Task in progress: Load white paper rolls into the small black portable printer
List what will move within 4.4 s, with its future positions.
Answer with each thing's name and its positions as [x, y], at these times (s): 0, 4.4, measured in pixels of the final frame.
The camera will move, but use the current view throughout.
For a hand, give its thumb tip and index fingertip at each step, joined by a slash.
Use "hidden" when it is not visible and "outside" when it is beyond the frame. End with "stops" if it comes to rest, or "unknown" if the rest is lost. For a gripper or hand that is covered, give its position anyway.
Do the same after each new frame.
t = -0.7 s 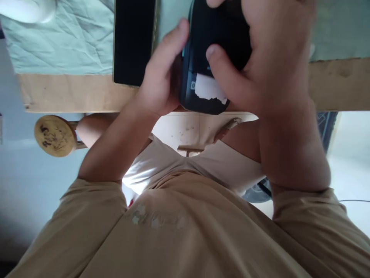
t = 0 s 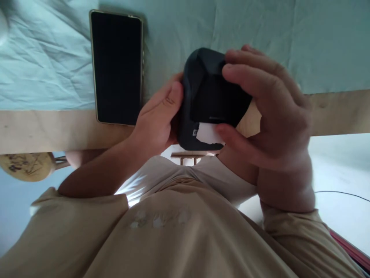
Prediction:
left hand: [182, 76]/[201, 76] [202, 130]/[197, 88]

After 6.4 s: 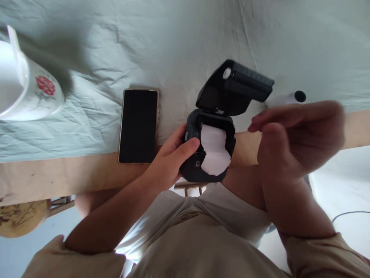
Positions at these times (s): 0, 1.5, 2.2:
white paper roll with narrow core: [214, 143] [245, 116] [245, 116]
left hand: [206, 137]/[203, 132] [193, 132]/[197, 126] [197, 132]/[196, 129]
right hand: [259, 124]/[265, 130] [293, 111]/[322, 75] unknown

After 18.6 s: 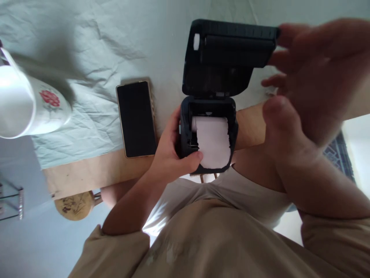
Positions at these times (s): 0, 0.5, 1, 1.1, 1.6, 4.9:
small black portable printer: hidden [207, 133] [213, 131] [214, 127] [208, 128] hidden

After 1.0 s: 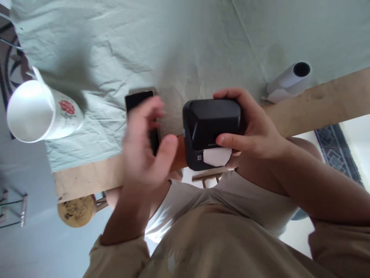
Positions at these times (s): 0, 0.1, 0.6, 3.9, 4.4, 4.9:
small black portable printer: [212, 133] [212, 130] [207, 130] hidden [217, 122] [208, 120]
white paper roll with narrow core: hidden hidden hidden hidden [220, 135] [287, 80]
left hand: [178, 136]/[166, 100] [156, 123]/[132, 90] [161, 125]/[130, 91] unknown

